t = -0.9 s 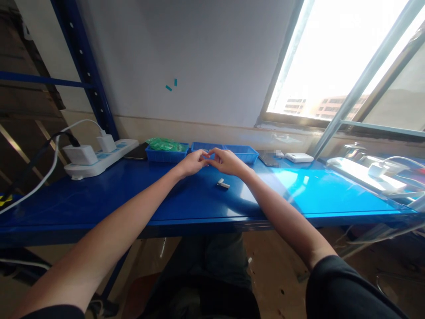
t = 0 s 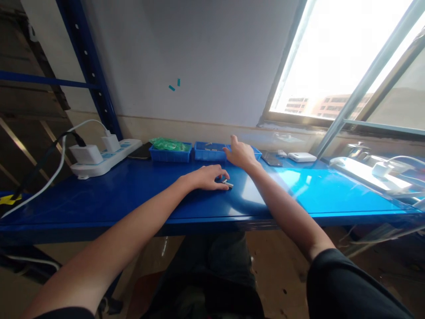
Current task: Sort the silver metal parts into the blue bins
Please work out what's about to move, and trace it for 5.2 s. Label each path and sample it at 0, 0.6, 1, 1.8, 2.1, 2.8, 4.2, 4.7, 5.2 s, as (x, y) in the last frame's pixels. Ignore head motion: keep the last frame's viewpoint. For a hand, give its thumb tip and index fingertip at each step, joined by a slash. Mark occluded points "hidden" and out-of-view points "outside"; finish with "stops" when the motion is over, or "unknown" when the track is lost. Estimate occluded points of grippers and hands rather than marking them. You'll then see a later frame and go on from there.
blue plastic bin: (210, 152) (210, 152) (210, 152) (210, 152) (210, 152) (210, 152) (224, 153) (217, 163) (208, 159)
silver metal cylinder: (224, 181) (212, 157) hidden hidden hidden hidden hidden hidden hidden
silver metal cylinder: (229, 187) (229, 187) (229, 187) (211, 155) hidden hidden hidden hidden hidden
left hand: (229, 188)/(227, 180) (216, 154)/(212, 156) (223, 176)/(218, 169) (212, 155)/(210, 161) (207, 169)/(204, 172) (201, 168)/(207, 162) (213, 165)/(213, 161) (206, 147)/(204, 145) (202, 146)/(197, 145)
right hand: (225, 149)/(231, 139) (211, 162)/(207, 159) (209, 163)/(201, 154) (211, 162)/(208, 159) (206, 165)/(200, 160) (225, 153)/(229, 149) (226, 157)/(227, 156) (229, 158)/(224, 151) (223, 150)/(227, 146)

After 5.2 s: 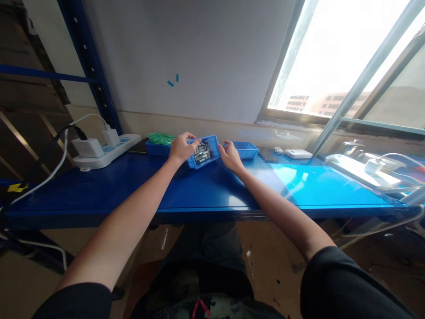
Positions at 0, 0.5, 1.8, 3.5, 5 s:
blue plastic bin: (203, 152) (200, 150) (213, 143) (206, 143) (203, 145)
blue plastic bin: (244, 150) (244, 150) (244, 150) (244, 152) (239, 138)
left hand: (200, 141)/(195, 141) (198, 142)/(193, 141) (211, 150)/(209, 145) (213, 146)/(209, 148) (231, 165)/(226, 161)
right hand: (220, 146)/(224, 142) (212, 152)/(216, 148) (216, 149)/(218, 149) (251, 149)/(252, 151) (244, 147)/(246, 147)

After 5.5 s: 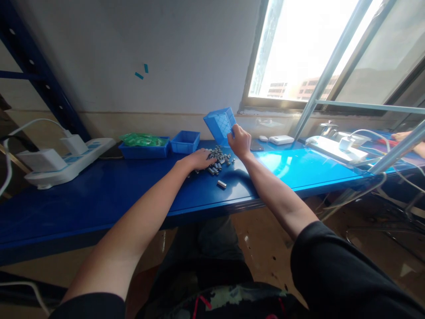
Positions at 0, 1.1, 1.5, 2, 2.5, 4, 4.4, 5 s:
blue plastic bin: (185, 142) (185, 142) (182, 139) (198, 140) (194, 141) stops
blue plastic bin: (220, 125) (220, 132) (217, 137) (228, 139) (224, 140) (225, 140) stops
left hand: (217, 159)/(212, 155) (218, 159)/(213, 152) (201, 145)/(198, 136) (191, 145)/(192, 143) (185, 148)/(192, 143) unknown
right hand: (232, 134)/(231, 134) (220, 135)/(222, 132) (211, 139)/(214, 136) (220, 138)/(223, 139) (213, 141)/(217, 141) (210, 141)/(211, 142) (207, 139)/(212, 139) (206, 141)/(211, 139)

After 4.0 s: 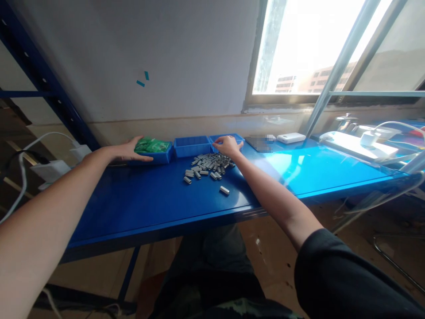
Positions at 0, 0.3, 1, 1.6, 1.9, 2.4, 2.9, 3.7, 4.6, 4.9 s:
blue plastic bin: hidden (151, 156) (151, 157) (156, 155) (162, 159) (139, 136) (157, 149) (149, 152) (135, 155) (135, 155)
right hand: (213, 144)/(214, 145) (210, 142)/(215, 141) (208, 145)/(214, 142) (208, 143)/(213, 141) (206, 145)/(210, 142) (199, 149)/(203, 139) (207, 147)/(208, 144) (213, 152)/(206, 145) (205, 145)/(201, 144) (188, 155)/(186, 146)

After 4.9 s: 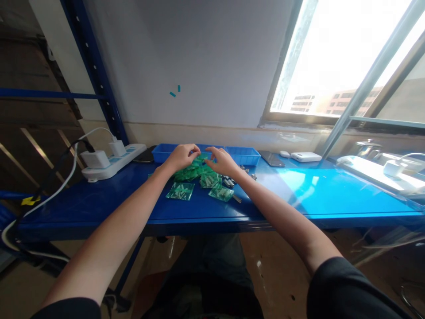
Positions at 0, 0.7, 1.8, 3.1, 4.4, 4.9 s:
green bag of parts: hidden hidden hidden hidden (199, 172) (205, 162)
left hand: (200, 153)/(199, 155) (183, 147)/(181, 144) (175, 144)/(175, 144) (178, 134)/(180, 133) (192, 153)/(193, 148) (204, 157)/(205, 154)
right hand: (206, 160)/(205, 151) (209, 153)/(208, 149) (208, 163)/(211, 160) (211, 150)/(210, 144) (203, 174)/(199, 168) (209, 159)/(206, 160)

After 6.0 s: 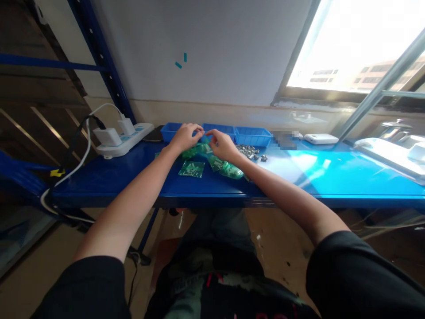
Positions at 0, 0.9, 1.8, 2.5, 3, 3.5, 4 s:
green bag of parts: hidden hidden (218, 161) (190, 130) hidden hidden hidden
green bag of parts: hidden hidden hidden hidden (191, 155) (189, 155) (195, 143)
left hand: (203, 133)/(203, 132) (186, 125)/(185, 122) (183, 125)/(184, 120) (185, 128)/(188, 123) (196, 129)/(199, 130) (197, 131)/(194, 135) (200, 120)/(205, 131)
right hand: (212, 145)/(206, 137) (198, 150)/(200, 150) (218, 165)/(210, 154) (205, 149)/(203, 140) (200, 145)/(196, 141) (195, 157)/(193, 155) (201, 135)/(200, 139)

